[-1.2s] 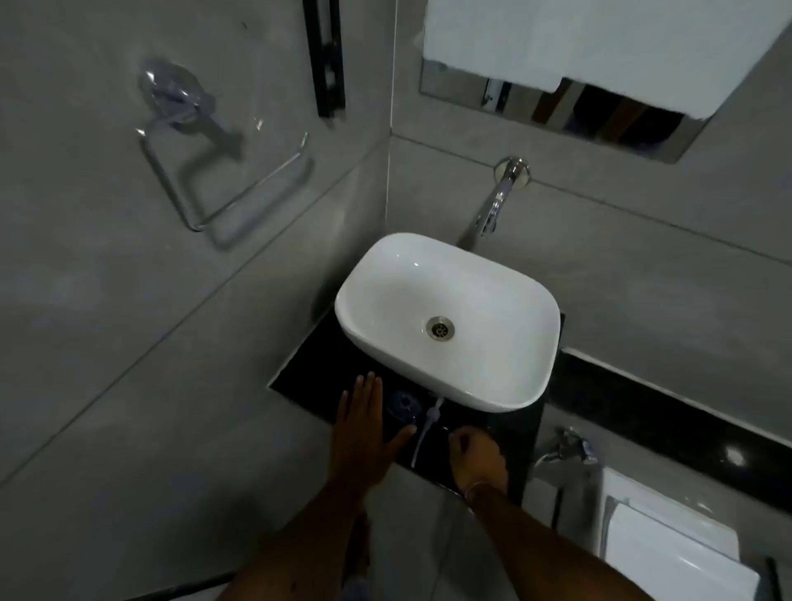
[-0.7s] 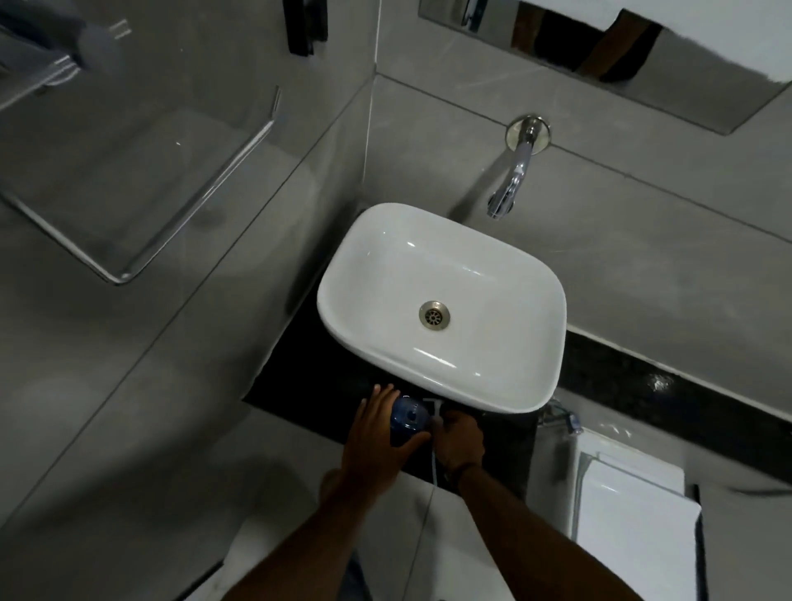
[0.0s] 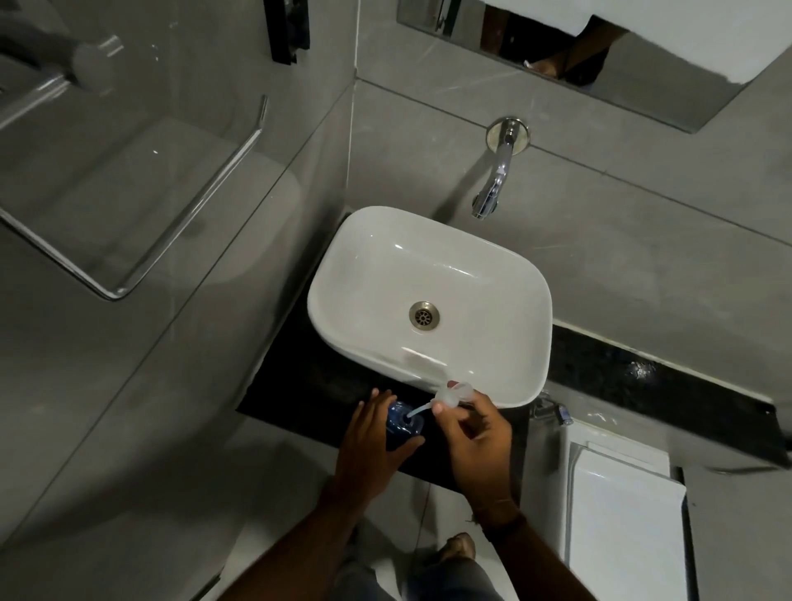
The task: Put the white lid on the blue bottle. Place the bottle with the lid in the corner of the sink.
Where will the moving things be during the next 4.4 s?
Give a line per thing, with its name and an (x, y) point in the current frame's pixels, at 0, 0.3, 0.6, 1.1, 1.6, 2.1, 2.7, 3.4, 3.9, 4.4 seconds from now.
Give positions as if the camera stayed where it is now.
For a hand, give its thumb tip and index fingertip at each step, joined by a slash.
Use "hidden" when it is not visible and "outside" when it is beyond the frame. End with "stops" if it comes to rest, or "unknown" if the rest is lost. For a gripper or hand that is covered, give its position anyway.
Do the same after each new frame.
blue bottle: (403, 421) (398, 422) (399, 421) (399, 421) (401, 422) (400, 420) (402, 423) (400, 424) (393, 419) (292, 377)
white pump lid with tube: (445, 398) (407, 416) (409, 418) (407, 416) (412, 417) (411, 417) (413, 418) (411, 420) (401, 414) (296, 369)
left hand: (424, 437)/(393, 397) (420, 431)/(394, 397) (419, 431)/(393, 397) (413, 430)/(391, 399) (413, 428)/(392, 403) (416, 433)/(394, 404) (411, 431)/(390, 399) (420, 434)/(391, 396) (413, 431)/(391, 391) (311, 389)/(283, 353)
right hand: (441, 406)/(444, 392) (402, 426)/(400, 411) (406, 427)/(403, 410) (396, 440)/(425, 434) (393, 445)/(411, 413) (392, 429)/(407, 418) (401, 445)/(424, 408) (413, 437)/(408, 439) (409, 426)/(409, 417) (308, 375)/(314, 369)

